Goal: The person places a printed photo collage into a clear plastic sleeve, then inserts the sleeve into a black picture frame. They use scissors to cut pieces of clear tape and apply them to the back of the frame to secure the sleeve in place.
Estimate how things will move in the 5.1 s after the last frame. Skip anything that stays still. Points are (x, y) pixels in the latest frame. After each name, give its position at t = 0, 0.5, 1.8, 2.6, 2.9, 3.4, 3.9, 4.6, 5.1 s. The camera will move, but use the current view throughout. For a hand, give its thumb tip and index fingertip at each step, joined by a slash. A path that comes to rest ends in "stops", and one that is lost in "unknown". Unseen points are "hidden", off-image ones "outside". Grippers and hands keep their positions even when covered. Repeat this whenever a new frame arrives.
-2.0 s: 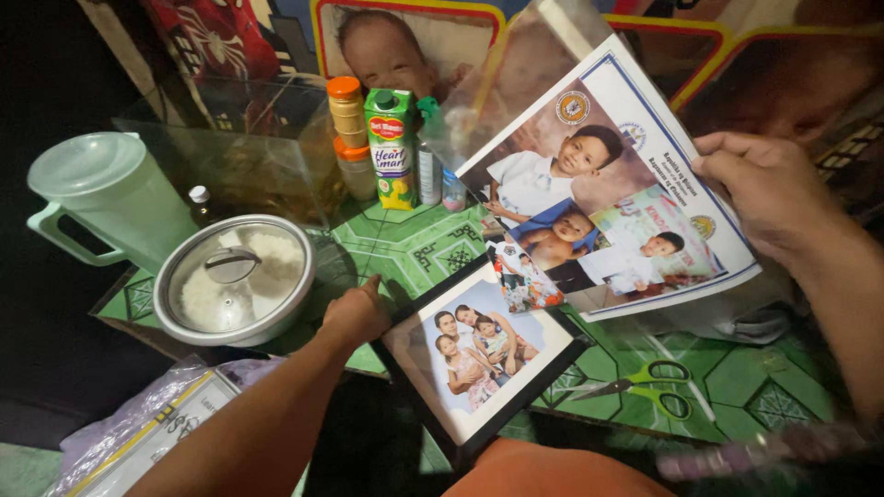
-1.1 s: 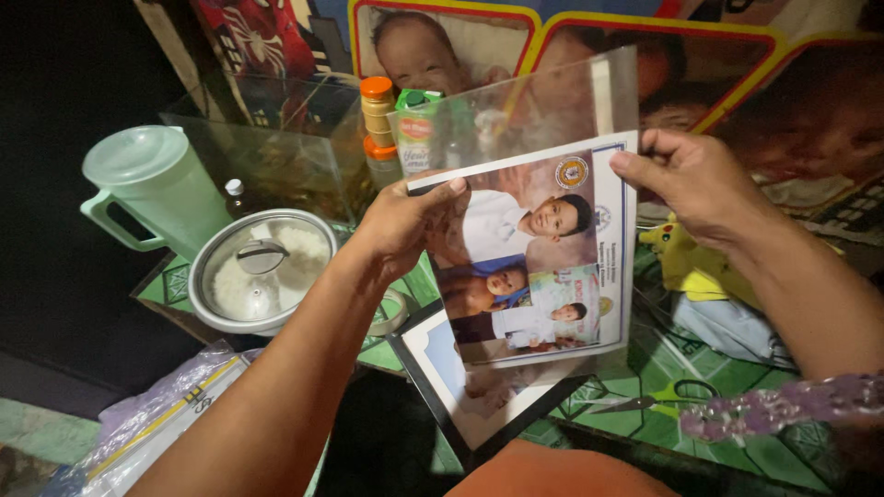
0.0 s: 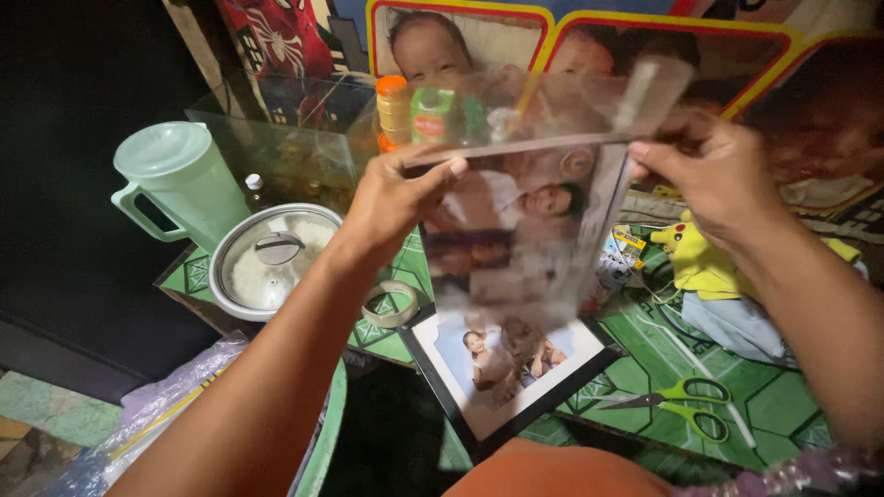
photo collage in clear plastic sleeve: (517, 221) (511, 324) (494, 314) stops
left hand: (459, 166)/(465, 157) (462, 384)/(480, 369) (443, 377)/(441, 374) (443, 376)/(428, 376) (441, 374)/(426, 386) (440, 374)/(438, 384) (439, 371)/(431, 392) (441, 373)/(427, 381) (445, 375)/(430, 381)
right hand: (634, 146)/(636, 135) (607, 384)/(594, 367) (570, 378)/(578, 381) (566, 374)/(579, 376) (565, 373)/(577, 374) (564, 373)/(577, 370) (565, 372)/(579, 369) (563, 366)/(564, 355) (566, 358)/(577, 345)

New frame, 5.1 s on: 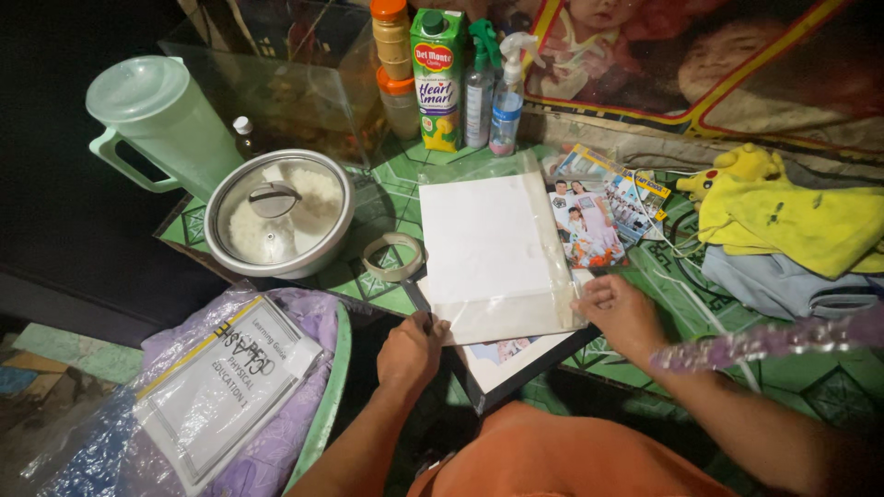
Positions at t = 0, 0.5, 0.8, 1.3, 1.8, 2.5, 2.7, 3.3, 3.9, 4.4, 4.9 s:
left hand: (445, 323)/(431, 328) (441, 322)/(431, 331) (437, 323)/(429, 329) (438, 321)/(430, 328) (438, 324)/(426, 333) (438, 323)/(424, 333) (434, 320)/(415, 330) (519, 381)/(516, 332) (487, 371)/(485, 331) (458, 364)/(448, 323) (458, 366)/(442, 321)
right hand: (575, 304)/(589, 291) (575, 296)/(575, 296) (571, 301)/(569, 306) (565, 303)/(571, 303) (562, 300)/(572, 300) (561, 323)/(562, 296) (561, 322)/(564, 297) (561, 320)/(564, 293) (563, 323)/(562, 292) (566, 327)/(562, 290) (579, 324)/(557, 290)

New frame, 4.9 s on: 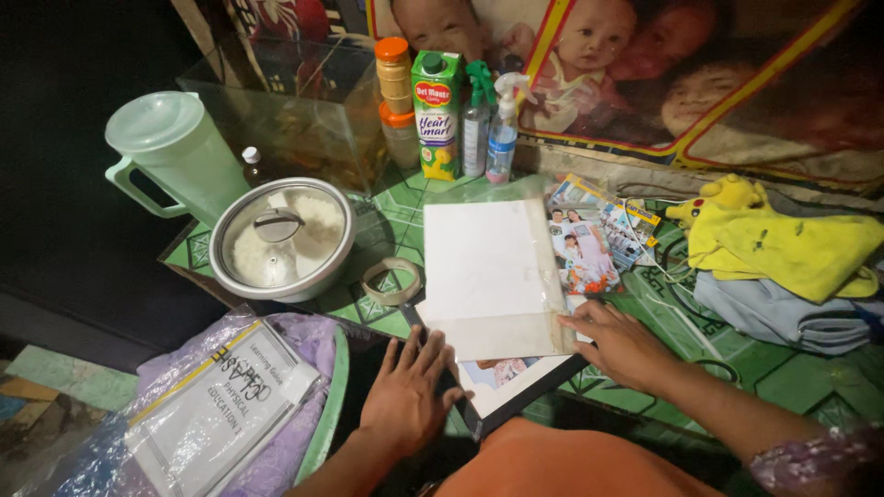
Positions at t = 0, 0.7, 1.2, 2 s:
roll of clear tape: (392, 280) (392, 280) (392, 276) (462, 338)
left hand: (461, 390)/(445, 344) (507, 407)/(512, 361) (413, 302)/(406, 281) (479, 358)/(479, 345)
right hand: (581, 349)/(558, 315) (552, 350)/(514, 328) (532, 344)/(495, 329) (517, 331)/(498, 318)

